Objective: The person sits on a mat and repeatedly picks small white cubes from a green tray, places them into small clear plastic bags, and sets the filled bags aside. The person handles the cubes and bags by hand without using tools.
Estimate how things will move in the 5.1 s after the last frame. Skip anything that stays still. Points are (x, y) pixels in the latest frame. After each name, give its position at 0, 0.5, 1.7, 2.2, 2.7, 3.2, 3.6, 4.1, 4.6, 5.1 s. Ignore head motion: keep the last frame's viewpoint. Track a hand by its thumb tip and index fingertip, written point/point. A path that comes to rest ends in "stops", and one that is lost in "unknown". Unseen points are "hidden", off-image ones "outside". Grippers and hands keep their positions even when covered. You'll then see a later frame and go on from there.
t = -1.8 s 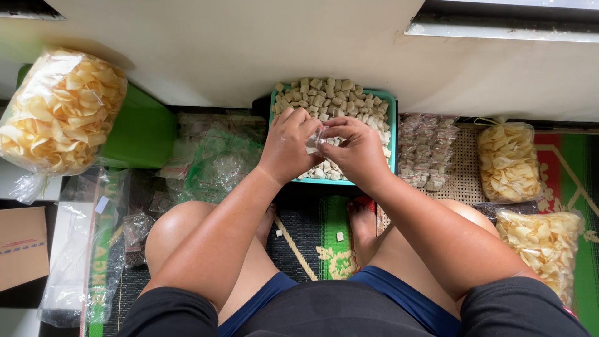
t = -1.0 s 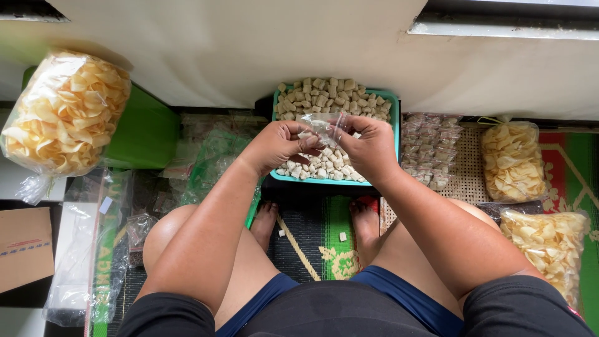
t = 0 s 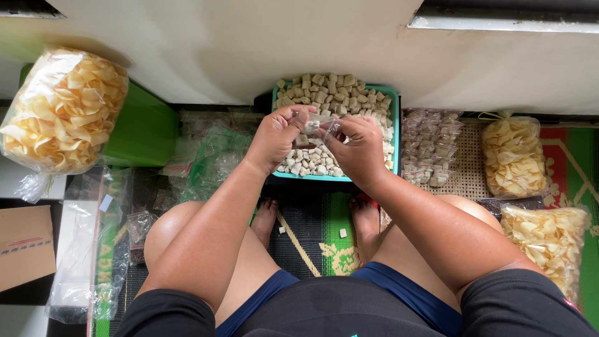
small clear zip bag: (316, 126) (309, 129) (303, 132) (288, 130) (279, 127) (273, 129) (294, 138) (315, 148) (289, 128) (279, 129)
left hand: (305, 110)/(313, 107) (313, 122)/(303, 107) (313, 139)/(307, 123) (305, 143)/(291, 118) (296, 139)/(281, 116) (288, 140)/(273, 117) (308, 144)/(296, 123) (324, 156)/(315, 138) (304, 137)/(287, 122) (295, 137)/(276, 124)
right hand: (319, 130)/(321, 126) (313, 136)/(316, 140) (327, 124)/(323, 120) (328, 152)/(325, 146) (305, 150)/(308, 147) (311, 136)/(311, 132) (318, 133)/(320, 124) (309, 149)/(315, 150) (332, 119)/(328, 115) (357, 159)/(355, 154)

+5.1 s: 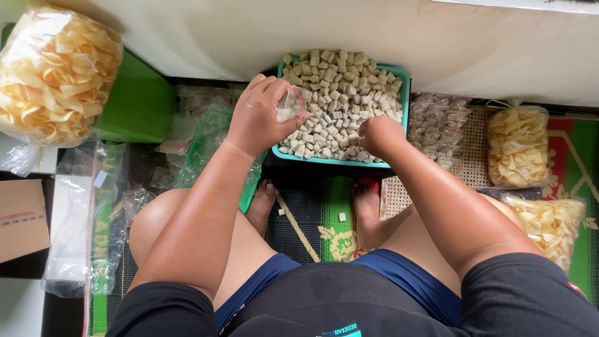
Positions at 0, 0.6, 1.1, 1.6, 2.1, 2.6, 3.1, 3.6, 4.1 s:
small clear zip bag: (290, 106) (289, 108) (304, 113) (323, 127) (321, 131) (321, 134) (321, 141) (323, 137) (320, 143)
small white cube: hidden hidden (343, 109) (329, 122) hidden hidden hidden hidden hidden
left hand: (306, 115)/(287, 100) (306, 118)/(289, 101) (323, 128)/(305, 106) (340, 138)/(324, 120) (335, 139)/(320, 126) (334, 146)/(320, 130) (307, 142)/(321, 129) (313, 137)/(315, 133) (323, 132)/(325, 135)
right hand: (364, 142)/(362, 137) (365, 132)/(365, 131) (351, 111)/(355, 106) (330, 127)/(336, 120) (327, 133)/(329, 124) (320, 136)/(323, 128) (332, 132)/(331, 123) (335, 129)/(335, 122) (331, 136)/(331, 136)

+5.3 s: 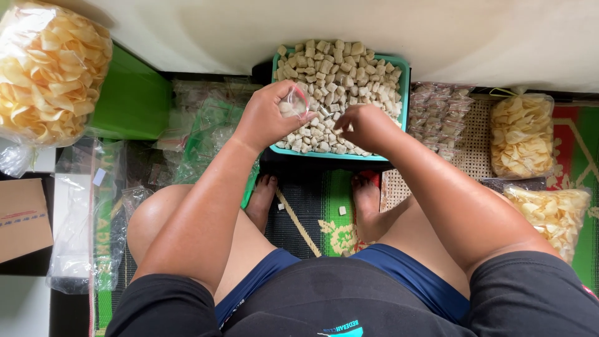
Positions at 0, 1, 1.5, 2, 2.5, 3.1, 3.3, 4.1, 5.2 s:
small clear zip bag: (294, 104) (305, 114) (314, 121) (316, 123) (298, 107) (293, 109) (290, 110) (297, 116) (317, 123)
small white cube: hidden (338, 104) (316, 121) hidden hidden hidden hidden hidden hidden
left hand: (312, 116)/(306, 102) (326, 127)/(314, 105) (328, 132)/(318, 119) (323, 135)/(315, 128) (319, 111)/(305, 109) (318, 112)/(303, 102) (317, 112)/(302, 102) (320, 111)/(305, 99) (330, 142)/(321, 108)
right hand: (341, 134)/(337, 129) (341, 107)/(342, 98) (317, 121)/(320, 114) (309, 131)/(310, 127) (352, 103)/(350, 97) (379, 132)/(373, 130) (374, 142)/(369, 136) (351, 104)/(347, 92) (330, 115)/(332, 110)

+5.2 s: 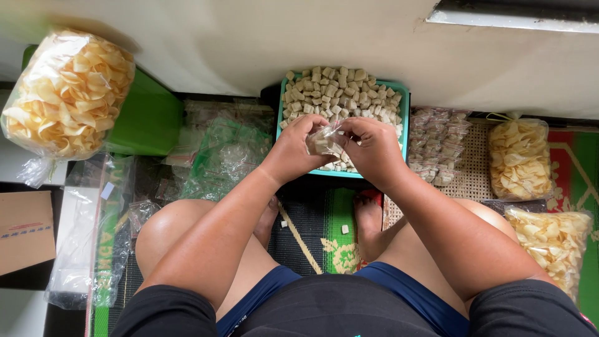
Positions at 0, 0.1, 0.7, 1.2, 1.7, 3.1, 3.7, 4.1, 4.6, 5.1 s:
small clear zip bag: (324, 139) (324, 141) (326, 138) (324, 140) (318, 153) (310, 136) (306, 136) (312, 138) (315, 149) (318, 147)
small white cube: hidden hidden hidden hidden hidden hidden (339, 139) (336, 126) (328, 140) (328, 145)
left hand: (336, 158)/(328, 126) (337, 159)/(327, 128) (322, 135)/(328, 132) (323, 140)/(326, 137) (328, 145)/(328, 145) (313, 129)/(313, 136) (308, 128)/(308, 136) (315, 130)/(314, 136) (329, 144)/(328, 145) (328, 136)/(324, 141)
right hand: (336, 133)/(338, 128) (336, 134)/(341, 130) (340, 132)/(339, 130) (342, 133)/(340, 131) (339, 140)/(331, 142) (341, 155)/(348, 151) (341, 145)/(341, 139) (339, 133)/(339, 119) (334, 147)/(334, 135) (330, 154)/(327, 140)

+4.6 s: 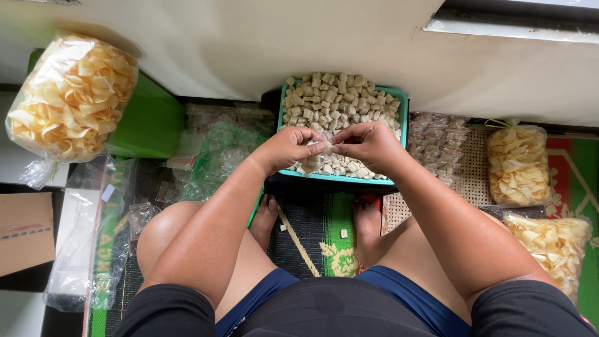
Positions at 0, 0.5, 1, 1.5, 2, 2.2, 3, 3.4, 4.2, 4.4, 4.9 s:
small clear zip bag: (315, 153) (319, 150) (317, 152) (315, 153) (317, 153) (317, 153) (357, 128) (560, 140) (407, 197) (399, 191) (396, 188)
left hand: (329, 147)/(328, 149) (328, 140)/(324, 144) (330, 142)/(329, 145) (327, 147)/(328, 147) (327, 147)/(328, 145) (326, 148)/(326, 142) (315, 124)/(316, 121) (313, 147)/(311, 146) (285, 172)/(286, 167) (285, 171)/(286, 166) (291, 171)/(292, 167)
right hand: (334, 151)/(334, 139) (330, 157)/(327, 143) (332, 154)/(330, 149) (332, 155)/(328, 151) (334, 151)/(333, 148) (334, 151)/(335, 147) (366, 122)/(369, 121) (584, 131)/(591, 131) (412, 194)/(412, 192) (405, 189)/(404, 188) (399, 187)/(400, 185)

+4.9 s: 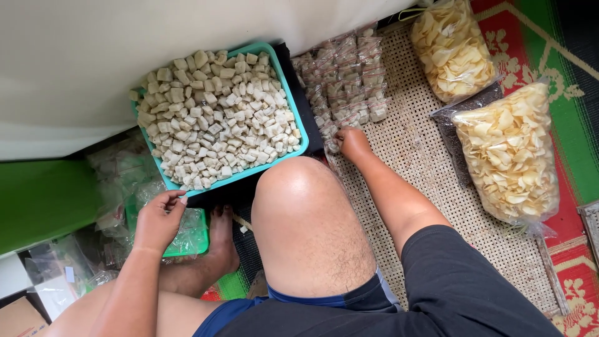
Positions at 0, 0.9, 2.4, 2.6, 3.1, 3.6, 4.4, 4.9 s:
small clear zip bag: hidden hidden (176, 279) (170, 274) (144, 295) (5, 265) (99, 152) (117, 119)
left hand: (183, 200)/(184, 194) (97, 198)/(94, 185) (174, 294)/(180, 293) (159, 273)/(166, 273) (143, 297)/(146, 294) outside (27, 158)/(44, 151) (112, 151)/(113, 134)
right hand: (334, 140)/(335, 138) (365, 133)/(365, 122) (325, 102)/(333, 91) (334, 106)/(342, 94) (265, 129)/(265, 114) (70, 212)/(75, 202) (124, 143)/(129, 145) (135, 110)/(142, 118)

